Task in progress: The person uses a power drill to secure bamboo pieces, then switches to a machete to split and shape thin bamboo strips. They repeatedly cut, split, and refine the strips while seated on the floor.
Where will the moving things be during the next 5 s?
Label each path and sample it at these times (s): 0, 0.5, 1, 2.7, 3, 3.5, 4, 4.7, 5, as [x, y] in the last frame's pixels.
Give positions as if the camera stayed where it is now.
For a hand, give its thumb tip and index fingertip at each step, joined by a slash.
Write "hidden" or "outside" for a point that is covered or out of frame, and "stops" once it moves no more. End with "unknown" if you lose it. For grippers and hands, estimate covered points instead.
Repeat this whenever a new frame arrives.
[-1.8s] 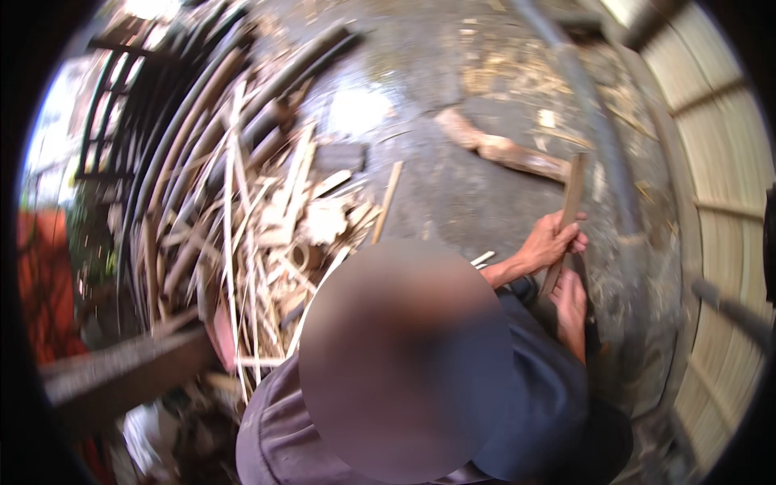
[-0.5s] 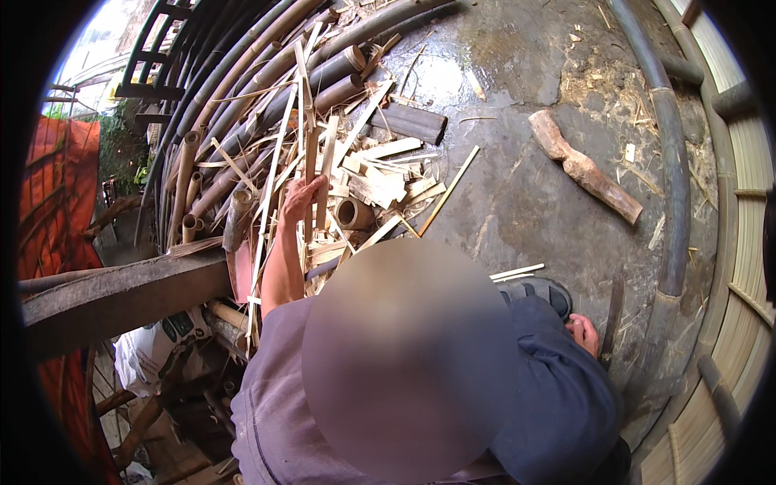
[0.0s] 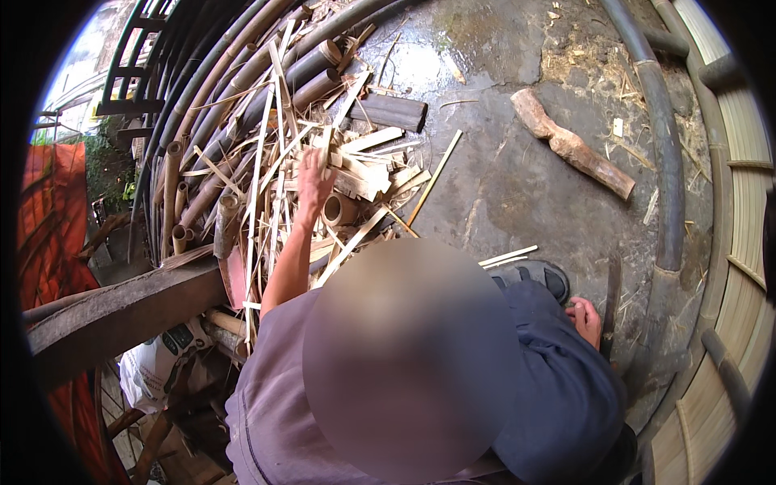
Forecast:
narrow pale bamboo strip: hidden hidden hidden [302, 166] [358, 127] [370, 145] hidden hidden hidden
left hand: [335, 171]/[317, 152] [351, 190]/[346, 177] [364, 208]/[359, 189] [250, 137]/[261, 141] [275, 92]/[260, 82] [304, 111]/[291, 97] [347, 154]/[344, 143] [333, 174]/[328, 165] [308, 189]/[299, 188]

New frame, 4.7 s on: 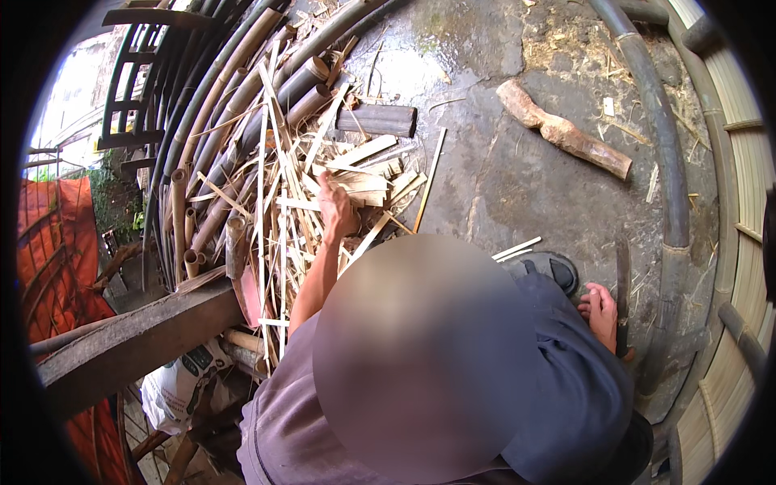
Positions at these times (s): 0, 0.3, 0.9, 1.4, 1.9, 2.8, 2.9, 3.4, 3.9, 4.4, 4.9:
flat tan bamboo slat: hidden hidden [445, 171] [586, 126] [617, 206] [617, 221] [615, 218] [620, 220] [617, 221] [622, 225] [634, 224]
machete with black handle: [623, 291] [623, 291] [623, 291] [625, 296] [625, 299] [589, 258] [608, 254] [620, 256] [613, 271] [617, 255] [618, 272]
left hand: [337, 184]/[332, 175] [314, 200]/[306, 200] [456, 185]/[459, 179] [600, 133]/[586, 114] [591, 156]/[595, 156] [601, 183]/[585, 200] [603, 182]/[586, 200] [613, 185]/[594, 197] [613, 180]/[597, 190] [619, 190]/[598, 200] [634, 203]/[615, 204]
right hand: [595, 290]/[588, 286] [591, 288]/[585, 284] [617, 311]/[628, 300] [606, 335]/[621, 327] [590, 325]/[597, 318] [572, 297]/[574, 291] [575, 291]/[576, 288] [586, 283]/[582, 283] [588, 285]/[584, 289] [587, 282]/[583, 282] [593, 286]/[587, 292]

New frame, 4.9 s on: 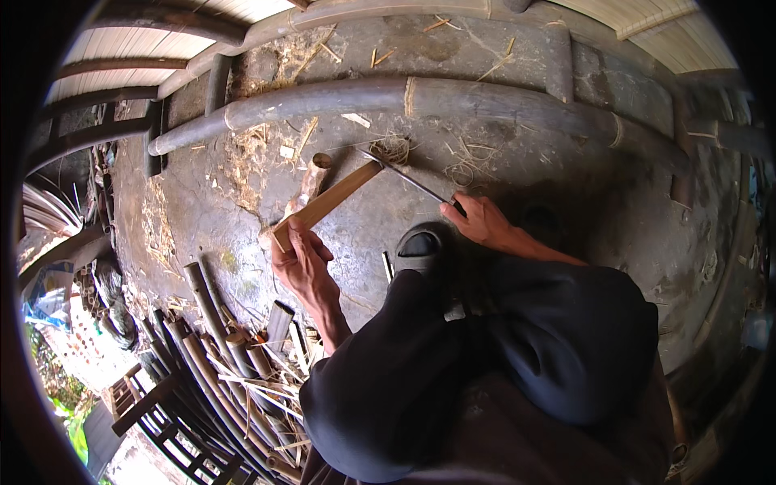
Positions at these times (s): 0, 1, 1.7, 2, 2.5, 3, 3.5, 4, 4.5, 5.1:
flat tan bamboo slat: [330, 200] [344, 213] [344, 209] [338, 173] [346, 226] [346, 213] [347, 208] [347, 206] [345, 204] [339, 196]
machete with black handle: [421, 187] [395, 209] [416, 199] [437, 198] [416, 197] [382, 238] [388, 235] [391, 228] [407, 199] [430, 177]
left hand: [293, 219]/[308, 224] [306, 237]/[334, 235] [311, 226]/[325, 224] [361, 182]/[362, 182] [289, 272]/[328, 253] [308, 260]/[325, 250] [308, 246]/[325, 235] [309, 244]/[327, 234] [312, 242]/[328, 233] [294, 233]/[302, 220]
right hand: [445, 208]/[459, 209] [435, 230]/[445, 225] [449, 223]/[462, 225] [457, 215]/[465, 224] [447, 219]/[461, 217] [427, 260]/[433, 245] [436, 244]/[443, 232] [440, 228]/[450, 220] [443, 226]/[454, 217] [454, 201]/[465, 211]

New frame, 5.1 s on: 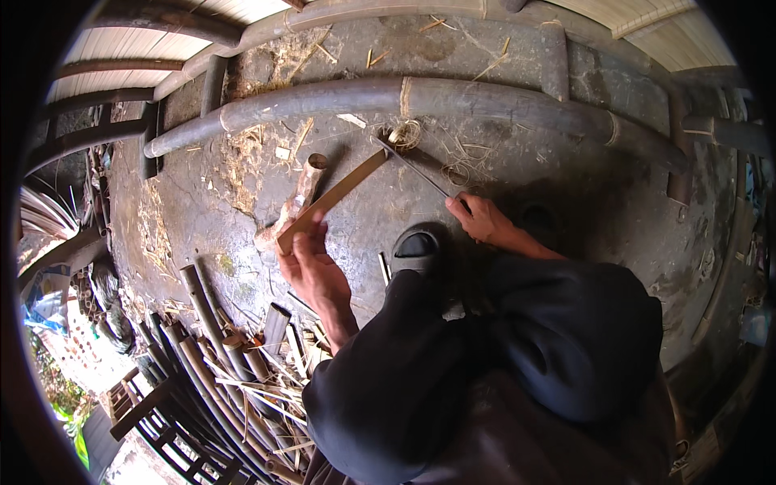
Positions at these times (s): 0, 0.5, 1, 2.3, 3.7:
flat tan bamboo slat: [333, 196] [347, 208] [349, 204] [337, 180] [363, 154]
machete with black handle: [424, 177] [401, 188] [417, 183] [430, 173] [330, 145]
left hand: [288, 235]/[296, 222] [311, 245]/[317, 232] [308, 243]/[315, 233] [337, 170]/[324, 143] [341, 154]/[366, 154]
right hand: [449, 200]/[460, 211] [431, 224]/[440, 219] [445, 212]/[453, 208] [459, 199]/[466, 214] [368, 159]/[399, 210]

